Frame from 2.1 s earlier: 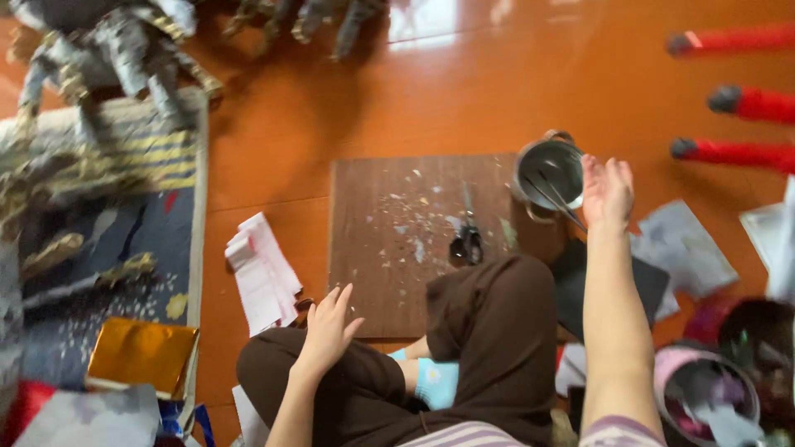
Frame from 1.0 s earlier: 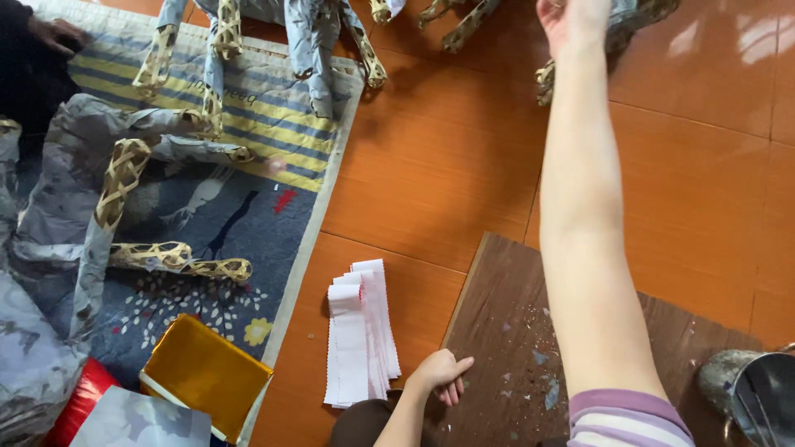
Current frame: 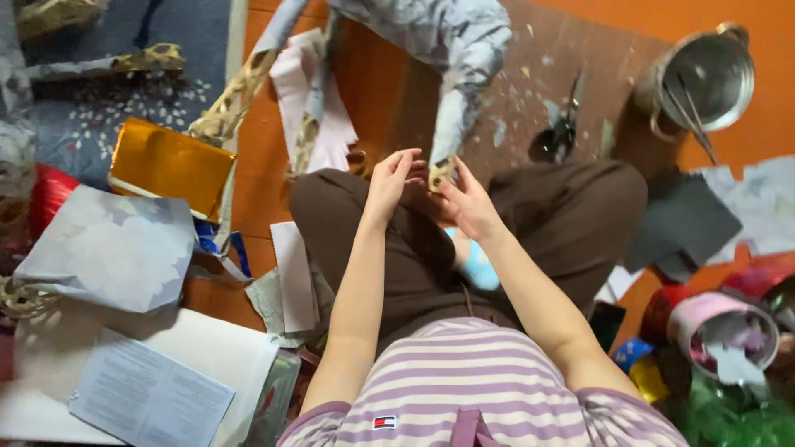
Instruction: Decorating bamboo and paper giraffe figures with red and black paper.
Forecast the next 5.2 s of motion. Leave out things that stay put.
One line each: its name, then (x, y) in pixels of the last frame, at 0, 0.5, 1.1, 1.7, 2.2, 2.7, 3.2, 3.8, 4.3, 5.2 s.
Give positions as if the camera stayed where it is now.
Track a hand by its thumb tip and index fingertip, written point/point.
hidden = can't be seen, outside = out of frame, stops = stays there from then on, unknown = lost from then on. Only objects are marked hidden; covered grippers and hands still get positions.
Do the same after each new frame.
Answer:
bamboo giraffe figure covered in grey paper: (441, 31) (428, 48) (441, 37) (438, 43) (414, 43) (413, 45) (399, 46) (390, 43) (386, 51) (386, 51)
left hand: (409, 154)/(421, 151) (427, 194)/(417, 185) (421, 179)/(409, 171) (426, 183)/(414, 169) (417, 177)/(406, 160) (423, 182)/(415, 157) (417, 182)/(411, 156) (422, 191)/(399, 156) (312, 132)/(302, 128) (250, 114)/(251, 124)
right hand: (447, 181)/(444, 156) (518, 172)/(521, 160) (499, 172)/(501, 161) (622, 183)/(624, 172) (624, 235)/(646, 213) (635, 241)/(653, 235) (644, 242)/(653, 229) (636, 221)/(646, 224) (634, 199)/(639, 197) (627, 188)/(628, 185)

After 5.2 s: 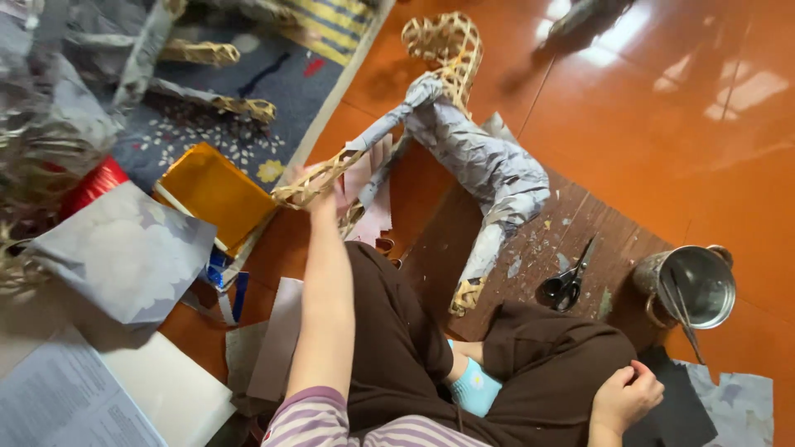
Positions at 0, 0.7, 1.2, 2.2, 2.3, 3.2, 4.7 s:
black paper sheet: (677, 407) (677, 407) (677, 407) (677, 407) (677, 407) outside (472, 359)
red paper strip with white back: hidden (299, 320) (362, 381) (460, 436) stops
red paper strip with white back: hidden (299, 329) outside hidden hidden hidden hidden
left hand: (322, 162)/(315, 169) (322, 335)/(296, 306) (318, 386)/(361, 340) (391, 360)/(393, 346) (392, 361)/(395, 347) (398, 357)/(402, 348) (425, 320)/(440, 318)
right hand: (630, 371)/(630, 367) (360, 355)/(349, 341) (389, 383)/(382, 374) (585, 427)/(591, 421) (580, 422)/(584, 420) (608, 428)/(613, 432) (490, 359)/(482, 344)

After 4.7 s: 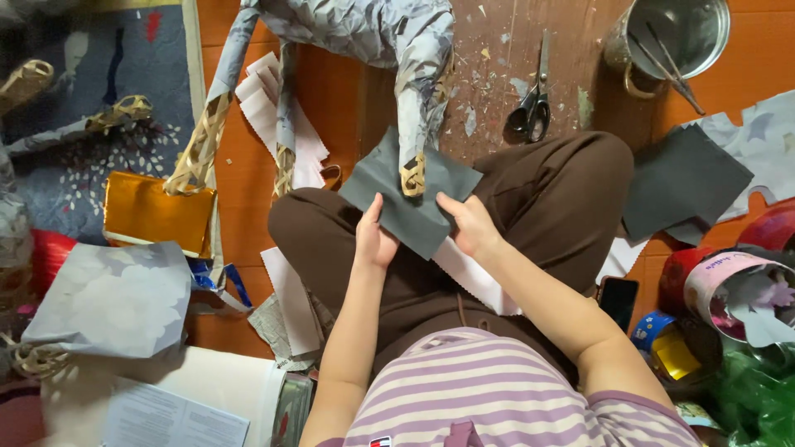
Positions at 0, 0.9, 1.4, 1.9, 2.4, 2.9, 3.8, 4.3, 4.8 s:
bamboo giraffe figure covered in grey paper: (354, 27) (357, 33) (364, 35) (355, 35) (350, 33) (357, 32) (338, 39) (338, 39) (325, 31)
black paper sheet: (410, 205) (406, 178) (416, 172) (437, 190) (432, 187) (423, 191) (402, 198) (402, 193) (398, 190)
red paper strip with white back: (475, 276) (475, 276) (475, 276) (475, 276) (475, 276) (475, 276) (478, 265) (462, 214) (642, 104)
left hand: (376, 195)/(394, 185) (419, 193)/(416, 179) (423, 169)/(410, 156) (435, 164)/(423, 141) (434, 162)/(424, 141) (436, 163)/(430, 146) (414, 158)/(407, 158) (411, 155)/(408, 157) (398, 151)/(397, 161)
right hand: (443, 194)/(435, 185) (432, 163)/(439, 161) (433, 156)/(439, 146) (447, 165)/(441, 155) (439, 184)/(446, 180) (434, 169)/(436, 152) (461, 223)/(464, 189) (462, 225)/(462, 205) outside/(649, 4)

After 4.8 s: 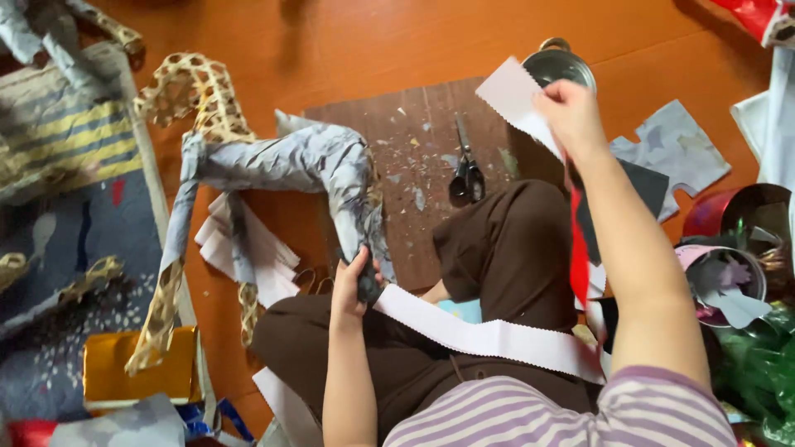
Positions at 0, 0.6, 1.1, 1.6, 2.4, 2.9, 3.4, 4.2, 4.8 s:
bamboo giraffe figure covered in grey paper: (283, 161) (292, 156) (295, 151) (291, 162) (311, 154) (309, 159) (296, 163) (302, 163) (284, 168)
black paper sheet: (369, 286) (376, 279) (377, 268) (382, 274) (392, 284) (392, 284) (395, 284) (399, 284) (386, 293)
red paper strip with white back: (565, 168) (621, 194) (515, 214) (473, 249) (496, 229) (498, 232) (492, 235) (426, 242) (358, 195)
left hand: (364, 248)/(366, 256) (368, 249)/(374, 258) (352, 233)/(386, 249) (331, 276)/(354, 270) (362, 256)/(367, 258) (370, 260)/(371, 247) (392, 254)/(382, 250) (362, 267)/(315, 256) (424, 248)/(401, 206)
right hand: (537, 96)/(540, 97) (529, 96)/(525, 102) (420, 220)/(404, 204) (380, 277)/(356, 267) (415, 250)/(409, 247) (411, 254)/(407, 256) (399, 256)/(392, 242) (370, 238)/(371, 239) (399, 226)/(396, 212)

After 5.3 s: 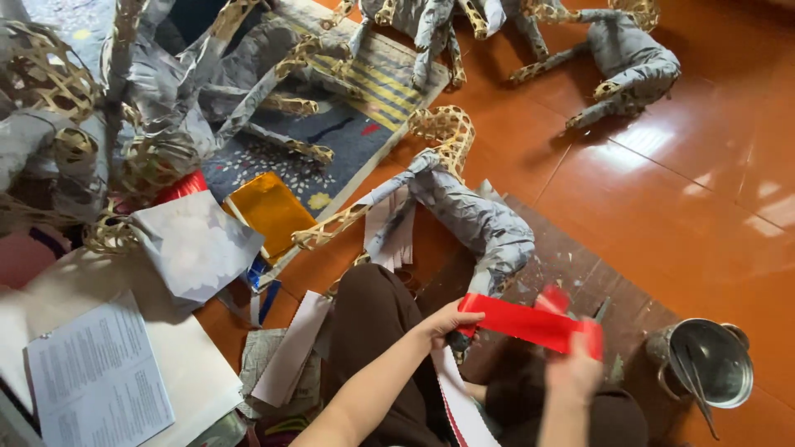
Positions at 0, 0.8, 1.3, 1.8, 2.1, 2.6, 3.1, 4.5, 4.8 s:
bamboo giraffe figure covered in grey paper: (466, 211) (476, 233) (504, 222) (494, 226) (482, 228) (494, 228) (486, 234) stops
black paper sheet: (457, 339) (473, 380) (486, 359) (479, 366) (481, 368) (484, 372) hidden (486, 373) (475, 371)
red paper strip with white back: (528, 323) (539, 362) (479, 245) (535, 342) (530, 338) (488, 323) (534, 323) (497, 335) (518, 296)
left hand: (484, 315)/(487, 305) (497, 355)/(472, 313) (509, 279)/(506, 259) (510, 335)/(498, 308) (502, 334)/(486, 302) (505, 324)/(480, 280) (535, 331)/(536, 292) (509, 292)/(504, 254) (509, 298)/(522, 275)
right hand: (580, 331)/(588, 319) (485, 322)/(480, 331) (483, 324)/(521, 307) (528, 330)/(524, 324) (518, 364)/(504, 369) (500, 307)/(490, 309) (531, 335)/(520, 331) (518, 322)/(519, 312) (657, 396)/(668, 394)

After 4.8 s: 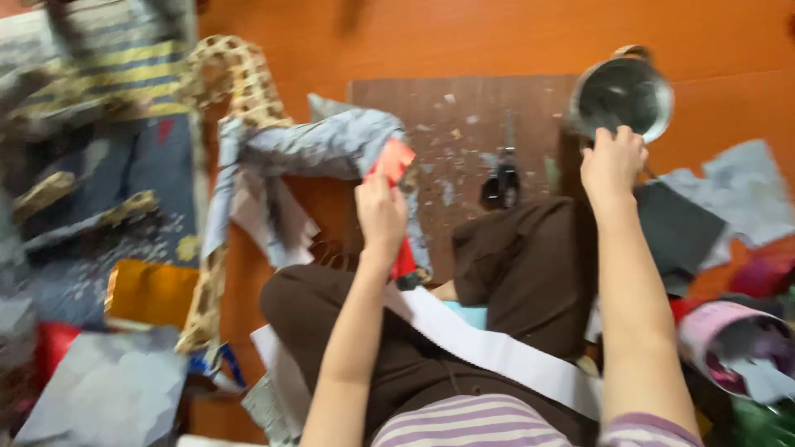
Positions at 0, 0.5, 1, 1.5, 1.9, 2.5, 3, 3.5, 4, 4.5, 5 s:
bamboo giraffe figure covered in grey paper: (320, 147) (309, 155) (315, 145) (315, 140) (321, 137) (305, 141) (310, 136) (317, 149) (296, 174) (310, 160) (325, 136)
black paper sheet: (407, 282) (397, 283) (413, 276) (414, 273) (415, 273) (406, 271) (410, 272) (423, 271) (423, 273) (437, 264) (420, 257)
red paper strip with white back: (395, 180) (390, 195) (397, 221) (400, 219) (401, 219) (388, 211) (394, 196) (401, 195) (391, 208) (400, 201) (401, 186)
thin glue brush: (597, 132) (595, 125) (455, 195) (416, 183) (434, 164) (622, 121) (622, 121) (622, 121) (622, 121) (622, 121) hidden
left hand: (391, 188)/(380, 160) (388, 183)/(376, 155) (367, 173)/(367, 151) (376, 182)/(367, 155) (381, 178)/(371, 147) (354, 165)/(361, 142) (371, 194)/(344, 172) (415, 227)/(387, 199) (410, 238)/(383, 219) (399, 247)/(398, 235) (228, 323)/(196, 327)
right hand: (575, 148)/(583, 138) (613, 166)/(608, 157) (479, 204)/(470, 189) (439, 204)/(426, 191) (457, 182)/(448, 171) (526, 136)/(513, 137) (415, 141)/(412, 147) (419, 143)/(420, 147) (432, 126)/(429, 111) (418, 103)/(400, 107) (445, 187)/(438, 182)

